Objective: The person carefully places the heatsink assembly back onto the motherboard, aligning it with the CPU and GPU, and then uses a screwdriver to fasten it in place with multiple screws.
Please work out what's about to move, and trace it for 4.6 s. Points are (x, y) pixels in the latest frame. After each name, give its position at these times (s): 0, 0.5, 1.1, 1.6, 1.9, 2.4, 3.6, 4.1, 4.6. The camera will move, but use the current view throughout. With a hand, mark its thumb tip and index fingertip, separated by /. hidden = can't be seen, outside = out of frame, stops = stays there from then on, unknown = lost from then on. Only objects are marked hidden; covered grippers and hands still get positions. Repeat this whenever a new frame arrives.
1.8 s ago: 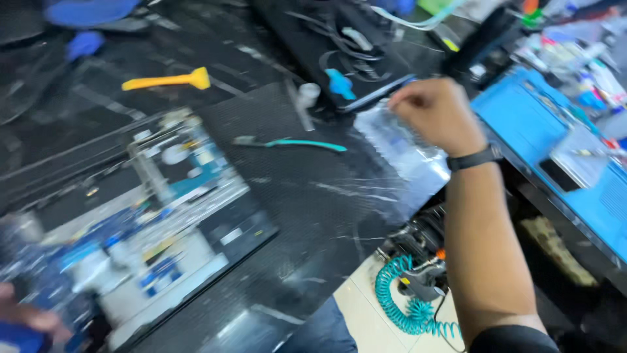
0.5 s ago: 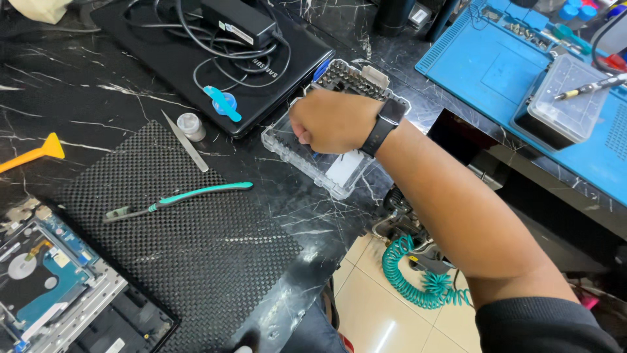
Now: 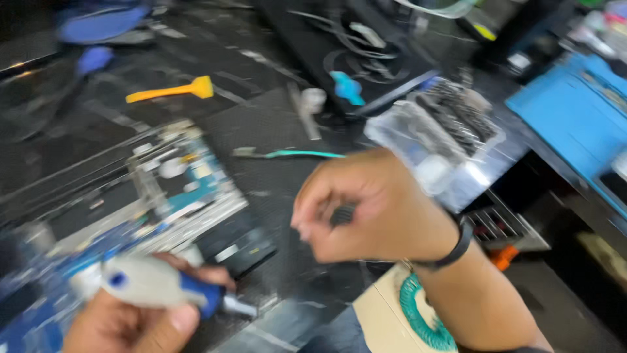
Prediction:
grey and blue screwdriver: (176, 289) outside outside outside outside outside outside outside outside
left hand: (194, 316)/(187, 275) outside outside outside outside outside outside outside outside
right hand: (298, 231)/(307, 225) outside outside outside outside outside outside outside outside

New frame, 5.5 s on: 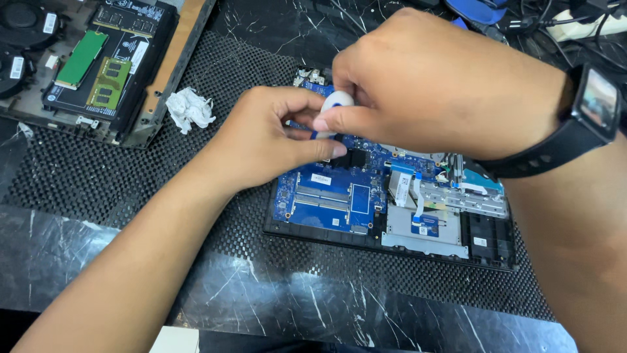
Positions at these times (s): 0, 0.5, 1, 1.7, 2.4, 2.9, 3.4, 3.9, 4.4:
grey and blue screwdriver: (331, 113) (335, 124) (324, 128) (325, 129) (327, 131) (329, 123) (335, 123) (330, 125) (335, 106)
left hand: (341, 157)/(343, 124) (332, 158)/(347, 128) (338, 157)/(344, 102) (335, 160)/(345, 95) (334, 162)/(347, 90) (336, 159)/(349, 104) (335, 161)/(348, 126) (339, 162)/(341, 145) (354, 154)/(355, 122)
right hand: (324, 123)/(375, 114) (345, 133)/(339, 126) (317, 116)/(380, 118) (310, 121)/(373, 117) (316, 122)/(379, 116) (332, 143)/(335, 116) (356, 134)/(346, 118) (349, 133)/(340, 119) (384, 144)/(370, 83)

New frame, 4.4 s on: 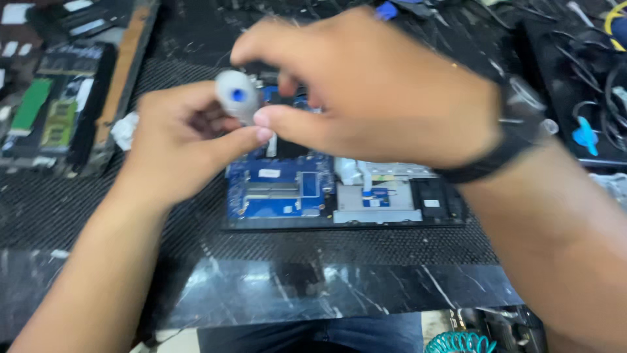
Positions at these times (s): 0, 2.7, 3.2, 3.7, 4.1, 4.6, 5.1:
grey and blue screwdriver: (240, 101) hidden hidden (468, 220) (487, 193) (379, 209) (275, 201)
tiny screw: hidden hidden hidden hidden (554, 211) (446, 202) (375, 187)
right hand: (267, 124)/(242, 75) (617, 200)/(615, 202) (614, 209)/(606, 206) outside (563, 220)/(553, 216) (455, 212)/(444, 207) (379, 200)/(372, 192)

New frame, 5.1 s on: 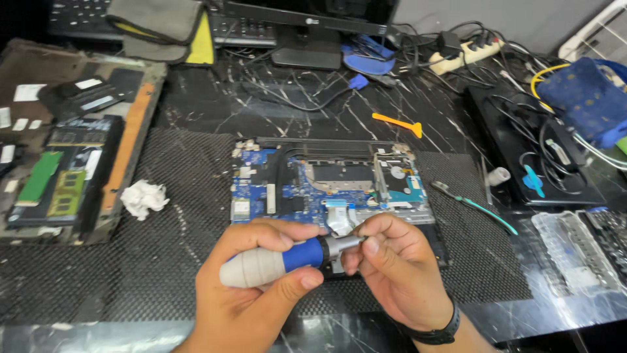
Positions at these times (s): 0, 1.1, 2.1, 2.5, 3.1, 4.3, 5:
grey and blue screwdriver: (289, 260) (246, 266) (228, 209) (237, 209) (283, 153) (292, 162) (291, 164)
tiny screw: (366, 238) (336, 226) (305, 203) (306, 203) hidden hidden hidden
left hand: (316, 279)/(288, 251) (280, 292)/(240, 264) (257, 229)/(225, 199) (267, 229)/(238, 198) (300, 180)/(285, 161) (306, 190)/(292, 169) (306, 192)/(292, 177)
right hand: (371, 250)/(363, 242) (340, 238)/(333, 232) (304, 213)/(304, 205) (305, 211)/(308, 205) (296, 200)/(296, 196) (315, 151)/(312, 145) (296, 166)/(288, 154)

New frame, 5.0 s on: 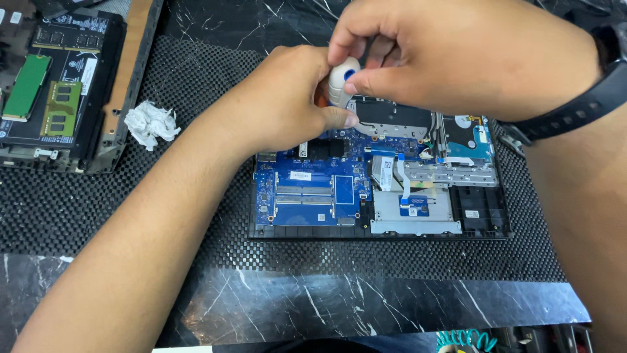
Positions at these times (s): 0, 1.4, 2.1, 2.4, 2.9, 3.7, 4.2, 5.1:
grey and blue screwdriver: (341, 89) (348, 97) (354, 101) (353, 97) (352, 98) (363, 98) (345, 99) (354, 103)
left hand: (354, 130)/(339, 109) (346, 144)/(349, 128) (353, 142)/(365, 118) (346, 137)/(352, 121) (354, 143)/(341, 124) (358, 142)/(368, 115) (348, 140)/(358, 111) (352, 144)/(351, 126)
right hand: (352, 91)/(341, 73) (350, 112)/(381, 97) (359, 106)/(369, 95) (363, 105)/(363, 92) (351, 99)/(396, 95) (351, 118)/(371, 96) (367, 104)/(356, 87) (368, 118)/(358, 102)

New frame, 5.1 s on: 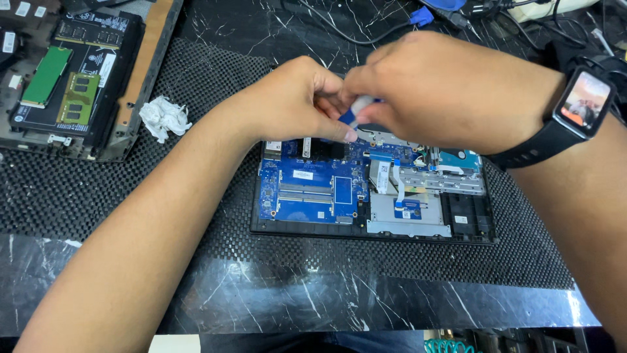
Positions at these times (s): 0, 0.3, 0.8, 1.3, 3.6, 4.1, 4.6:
grey and blue screwdriver: (357, 110) (352, 104) (351, 107) (390, 56) hidden hidden hidden
left hand: (352, 147)/(353, 130) (351, 146)/(338, 131) (349, 148)/(353, 129) (401, 114)/(408, 81) unknown
right hand: (369, 124)/(360, 109) (351, 113)/(366, 106) (361, 111)/(359, 109) (489, 100)/(492, 27) outside (556, 268)/(555, 265) (465, 276)/(474, 260)

